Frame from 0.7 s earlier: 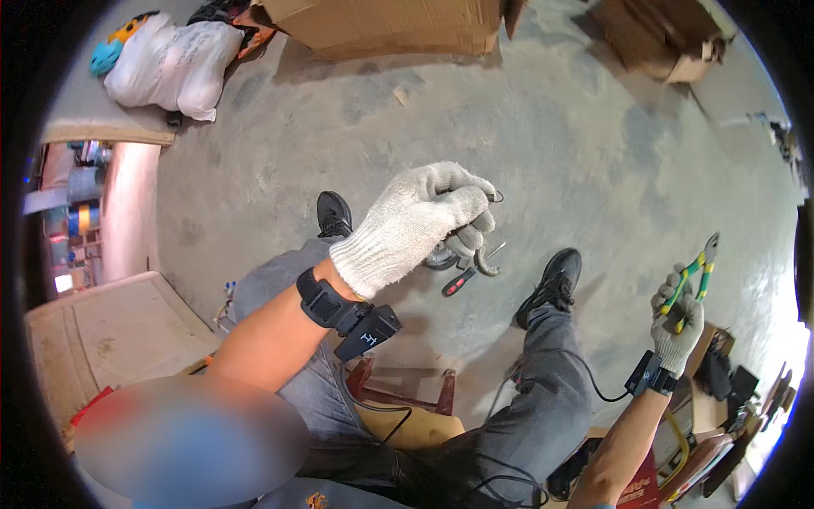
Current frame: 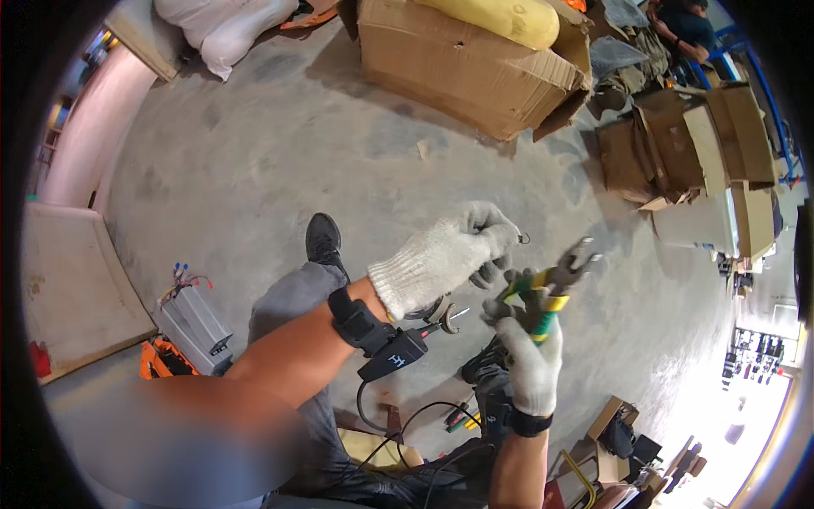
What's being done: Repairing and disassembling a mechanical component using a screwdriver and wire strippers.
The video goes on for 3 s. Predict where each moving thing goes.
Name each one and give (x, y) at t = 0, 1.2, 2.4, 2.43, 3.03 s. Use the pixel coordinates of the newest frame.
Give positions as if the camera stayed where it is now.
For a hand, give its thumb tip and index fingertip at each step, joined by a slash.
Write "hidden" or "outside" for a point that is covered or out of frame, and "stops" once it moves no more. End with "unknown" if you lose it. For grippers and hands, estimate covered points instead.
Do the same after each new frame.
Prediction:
green and yellow pliers: (557, 282) (550, 305) (559, 309) stops
left hand: (512, 236)/(513, 247) (559, 294)/(555, 302) (564, 306)/(560, 317) stops
right hand: (506, 324)/(524, 280) (504, 306)/(551, 278) (509, 301)/(543, 280) stops

